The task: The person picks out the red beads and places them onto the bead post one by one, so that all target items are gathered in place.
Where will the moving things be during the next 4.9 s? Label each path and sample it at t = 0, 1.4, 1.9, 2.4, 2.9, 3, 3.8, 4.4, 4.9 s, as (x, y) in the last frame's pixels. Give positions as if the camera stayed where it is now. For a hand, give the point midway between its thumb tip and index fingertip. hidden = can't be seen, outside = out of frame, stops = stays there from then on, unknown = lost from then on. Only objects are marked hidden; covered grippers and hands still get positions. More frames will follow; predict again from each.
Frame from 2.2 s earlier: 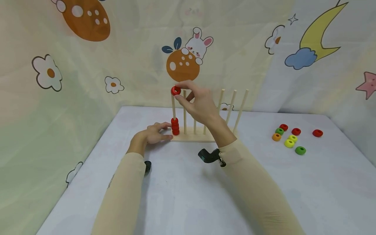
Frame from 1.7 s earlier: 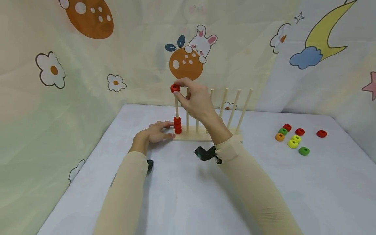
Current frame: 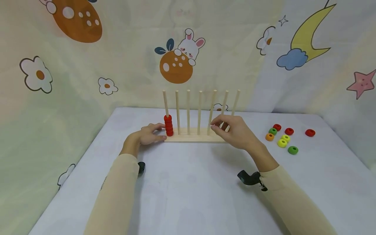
red bead: (289, 131) (289, 131) (289, 131) (289, 131) (288, 132) (289, 132) (297, 140) (294, 127) (279, 124)
right hand: (213, 129) (257, 127) (275, 127) (289, 127) (293, 131) (294, 132) (299, 141) (291, 127) (276, 125)

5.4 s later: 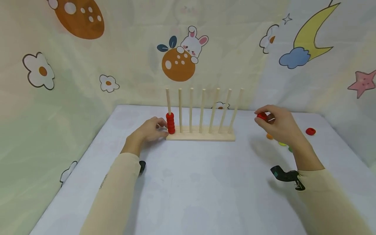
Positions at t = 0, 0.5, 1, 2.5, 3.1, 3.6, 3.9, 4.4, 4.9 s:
red bead: (262, 117) (241, 112) (225, 111) (196, 101) (185, 99) (175, 95) (170, 91) (167, 87) (169, 111)
right hand: (258, 117) (237, 113) (224, 113) (194, 103) (184, 100) (175, 97) (170, 93) (166, 89) (166, 88)

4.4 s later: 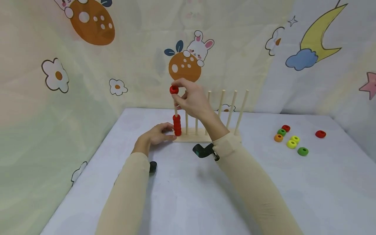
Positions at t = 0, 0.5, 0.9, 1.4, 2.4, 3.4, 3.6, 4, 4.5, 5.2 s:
red bead: (174, 90) (176, 114) stops
right hand: (172, 91) (173, 90) (180, 97) (193, 107) (237, 119) (274, 120) (278, 120) (287, 121) (290, 123) (290, 128)

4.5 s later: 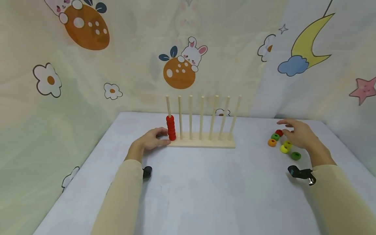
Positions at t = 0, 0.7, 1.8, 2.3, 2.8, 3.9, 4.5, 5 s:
red bead: (279, 133) (278, 132) (289, 128) (290, 126) (283, 125) (273, 124) (265, 124) (257, 124)
right hand: (283, 128) (284, 133) (289, 127) (289, 126) (283, 124) (271, 123) (264, 124) (257, 125)

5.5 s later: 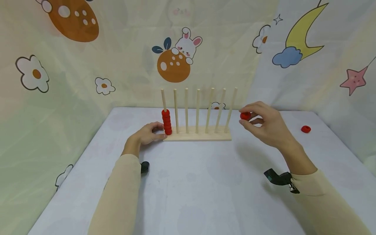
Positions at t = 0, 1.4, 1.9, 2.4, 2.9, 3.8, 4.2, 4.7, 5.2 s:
red bead: (246, 116) (221, 111) (212, 104) (194, 100) (180, 102) (164, 88) (163, 97) (165, 108) (165, 108)
right hand: (242, 119) (218, 114) (208, 106) (191, 102) (177, 103) (162, 89) (160, 90) (163, 99) (182, 123)

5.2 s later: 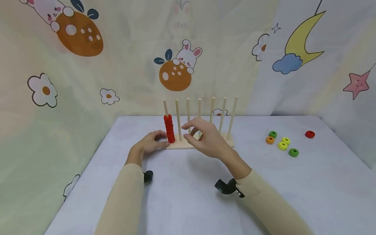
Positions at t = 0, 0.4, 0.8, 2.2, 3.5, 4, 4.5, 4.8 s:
right hand: (184, 133) (205, 138) (218, 137) (267, 140) (311, 134) (309, 134) (312, 128) (314, 128)

